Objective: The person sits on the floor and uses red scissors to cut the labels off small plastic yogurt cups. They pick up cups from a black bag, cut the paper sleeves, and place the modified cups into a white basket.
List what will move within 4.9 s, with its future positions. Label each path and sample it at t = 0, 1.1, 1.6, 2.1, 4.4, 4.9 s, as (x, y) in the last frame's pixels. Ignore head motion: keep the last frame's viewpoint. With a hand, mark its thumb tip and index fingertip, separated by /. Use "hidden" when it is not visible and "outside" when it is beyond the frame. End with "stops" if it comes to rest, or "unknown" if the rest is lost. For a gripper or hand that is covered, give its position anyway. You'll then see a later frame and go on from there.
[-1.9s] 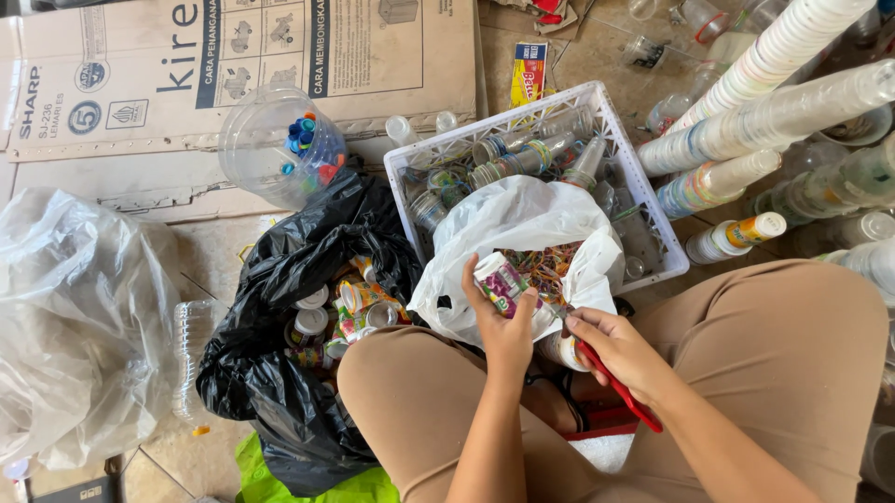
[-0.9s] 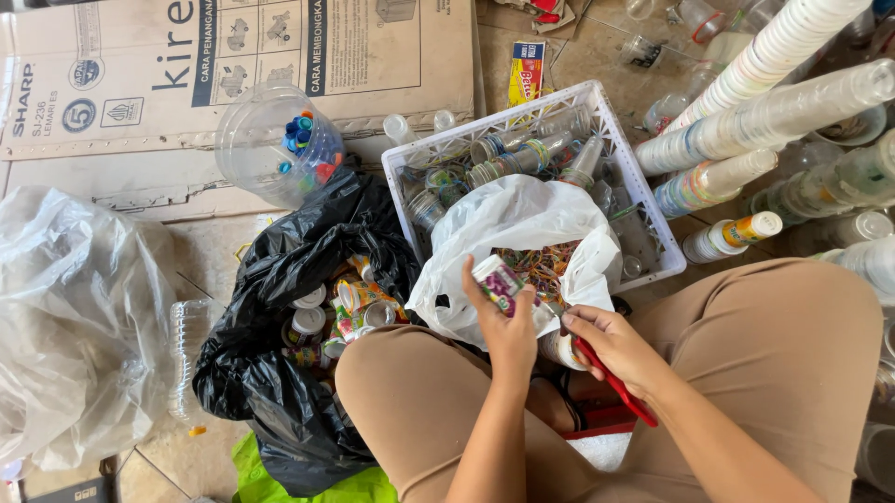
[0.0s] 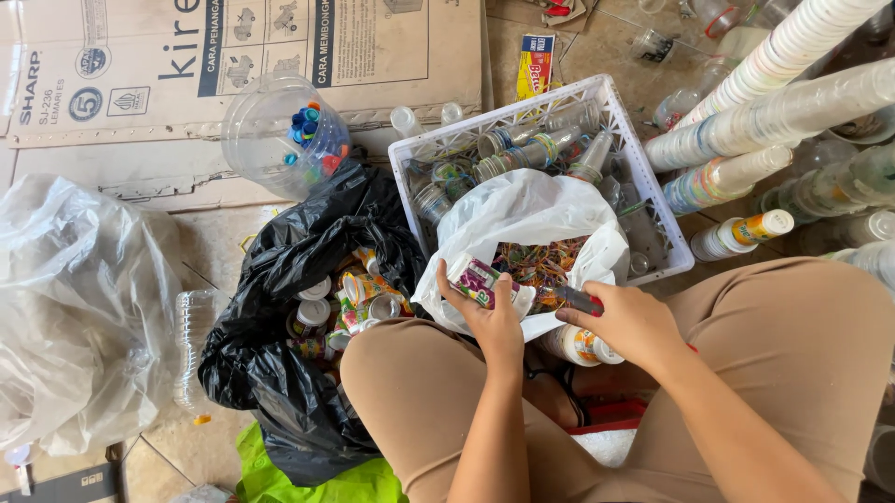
red utility knife: (582, 300) (561, 299) hidden hidden hidden hidden
white cup with brown label: hidden hidden hidden hidden (390, 390) (374, 413)
left hand: (505, 278)/(438, 262) (513, 284)/(446, 260) (517, 280)/(451, 259) (516, 279)/(449, 260) (378, 406)/(346, 424) (393, 420)/(359, 433)
right hand: (563, 312)/(592, 318) (557, 302)/(558, 322) (562, 294)/(566, 325) (551, 306)/(552, 337) unknown

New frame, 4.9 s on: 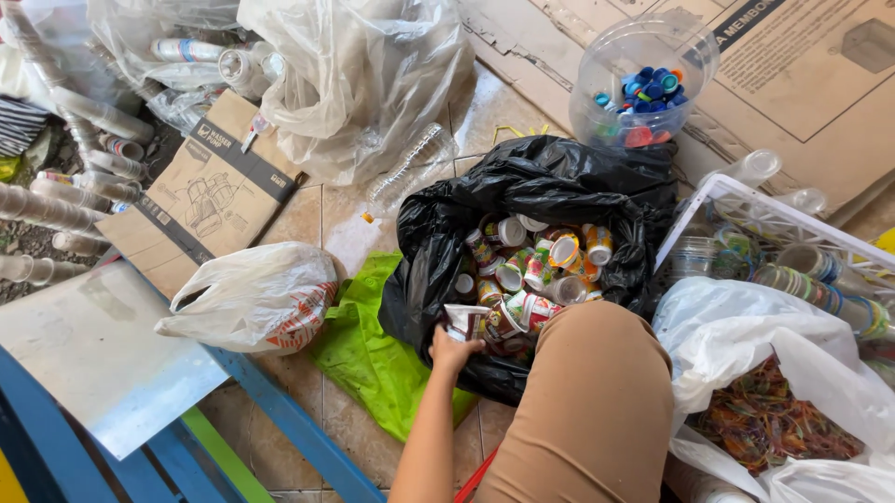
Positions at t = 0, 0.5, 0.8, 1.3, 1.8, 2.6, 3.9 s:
white cup with brown label: (470, 323) (688, 457) outside outside outside outside outside
left hand: (484, 344)/(448, 324) (682, 466)/(692, 412) outside outside outside outside outside

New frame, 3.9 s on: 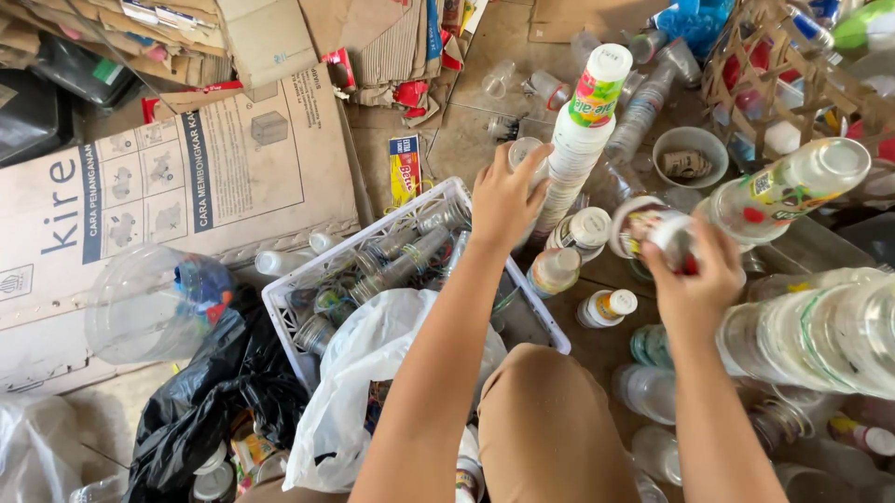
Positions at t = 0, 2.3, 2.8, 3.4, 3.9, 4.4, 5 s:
red utility knife: (688, 261) hidden hidden (498, 471) (466, 491) (551, 483) outside
white cup with brown label: (660, 235) hidden hidden hidden hidden hidden (605, 257)
green-label plastic cup: hidden (343, 482) outside outside (401, 471) (505, 417) outside
tall stack of clear cups: (529, 170) hidden hidden hidden hidden hidden (546, 206)
left hand: (547, 184)/(550, 147) (357, 498)/outside outside outside outside outside outside

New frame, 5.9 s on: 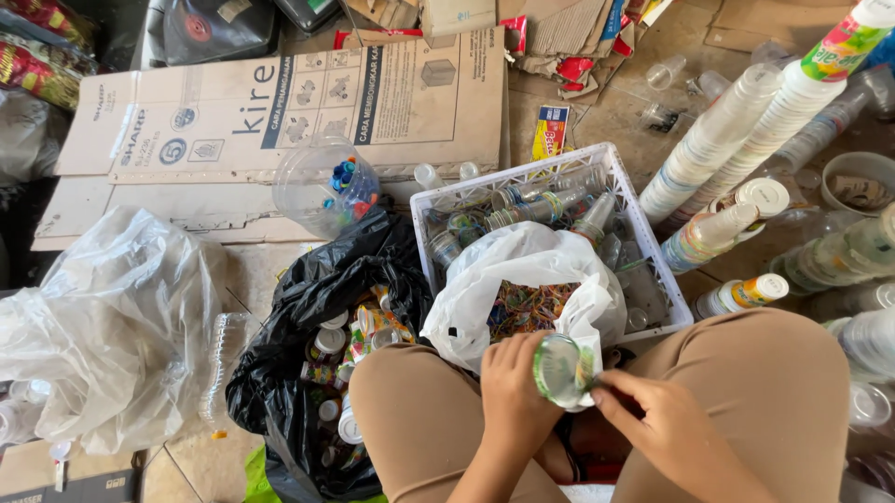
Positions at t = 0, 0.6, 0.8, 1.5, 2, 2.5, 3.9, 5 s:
red utility knife: (620, 382) (592, 340) (595, 342) (620, 401) (623, 380) (632, 426) (642, 447) (647, 442)
green-label plastic cup: (562, 369) (512, 343) (515, 340) (557, 388) (557, 359) (548, 329) (561, 343) (566, 336)
left hand: (569, 378)/(546, 333) (519, 363)/(501, 320) (534, 356)/(507, 313) (581, 412)/(539, 349) (525, 357)/(531, 319) (543, 344)/(533, 264) (565, 362)/(541, 266) (567, 351)/(535, 264)
right hand: (601, 403)/(598, 393) (585, 342)/(595, 356) (588, 343)/(589, 350) (582, 385)/(576, 362) (586, 383)/(593, 375) (623, 385)/(599, 378) (623, 393)/(612, 412) (626, 391)/(616, 408)

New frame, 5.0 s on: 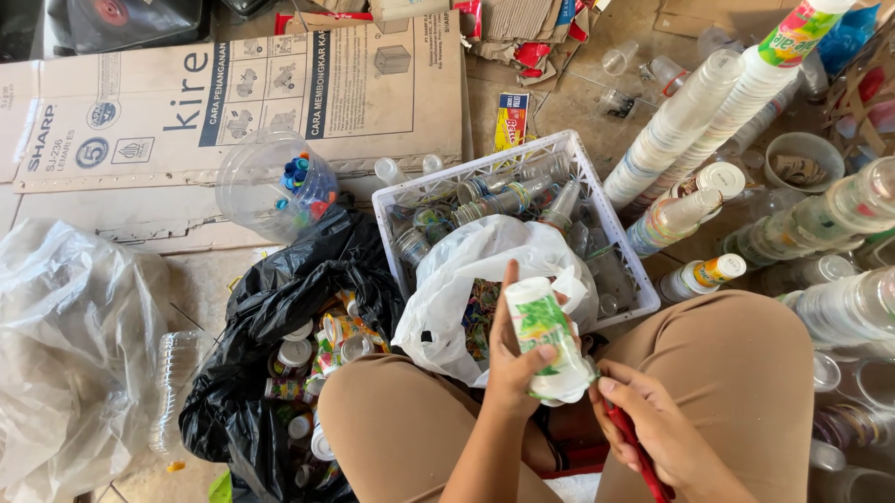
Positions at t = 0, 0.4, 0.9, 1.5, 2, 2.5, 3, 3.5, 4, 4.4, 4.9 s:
red utility knife: (628, 436) (627, 441) (624, 442) (629, 445) (613, 397) (631, 465) (624, 455) (618, 453) (627, 457) (629, 458) (629, 446)
green-label plastic cup: (545, 338) (542, 336) (530, 327) (534, 342) (533, 339) (531, 335) (535, 335) (536, 330) (532, 327) (532, 327) (543, 329)
left hand: (549, 356)/(509, 263) (550, 352)/(509, 267) (548, 344)/(486, 271) (546, 361)/(500, 271) (545, 365)/(506, 271) stops
right hand: (605, 386)/(596, 404) (603, 380)/(592, 393) (600, 379)/(595, 393) (599, 383)/(595, 399) (596, 394)/(585, 390) (588, 392)/(579, 403) (589, 388)/(579, 403) (587, 382)/(578, 400) (589, 387)/(585, 405) (590, 386)/(585, 403) (600, 376)/(592, 392)

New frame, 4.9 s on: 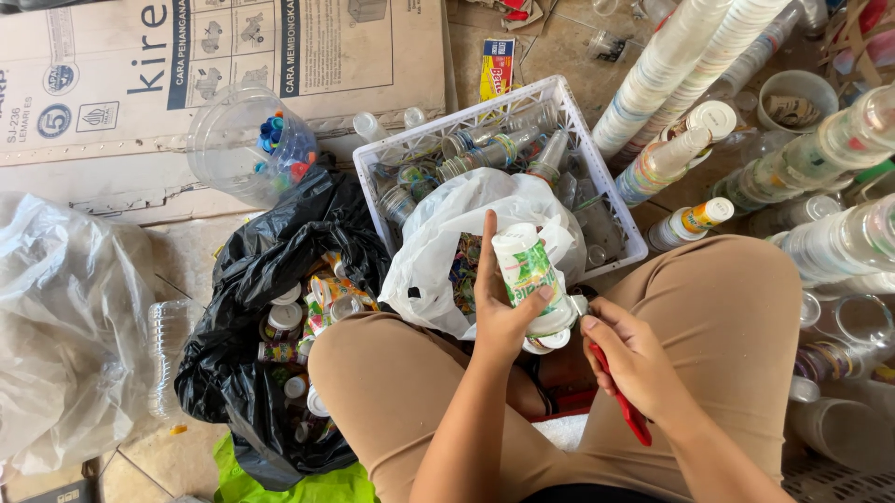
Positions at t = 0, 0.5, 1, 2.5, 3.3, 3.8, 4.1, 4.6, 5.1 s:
red utility knife: (618, 388) (612, 332) (578, 319) (576, 394) (578, 367) (594, 337) (599, 333) (598, 371) (597, 395)
green-label plastic cup: (531, 278) (530, 277) (449, 248) (481, 271) (499, 267) (526, 270) (527, 276) (498, 278) (489, 282)
left hand: (547, 295)/(491, 215) (541, 296)/(498, 214) (478, 256)/(414, 212) (490, 285)/(451, 207) (478, 288)/(484, 216) (522, 284)/(504, 225) (537, 318)/(520, 232) (505, 318)/(497, 217) (503, 314)/(474, 210)
right hand: (590, 322)/(582, 339) (576, 334)/(573, 318) (541, 277)/(541, 274) (550, 310)/(545, 338) (587, 303)/(560, 302) (561, 332)/(562, 316) (562, 336)/(565, 327) (587, 321)/(570, 327) (563, 331)/(555, 352)

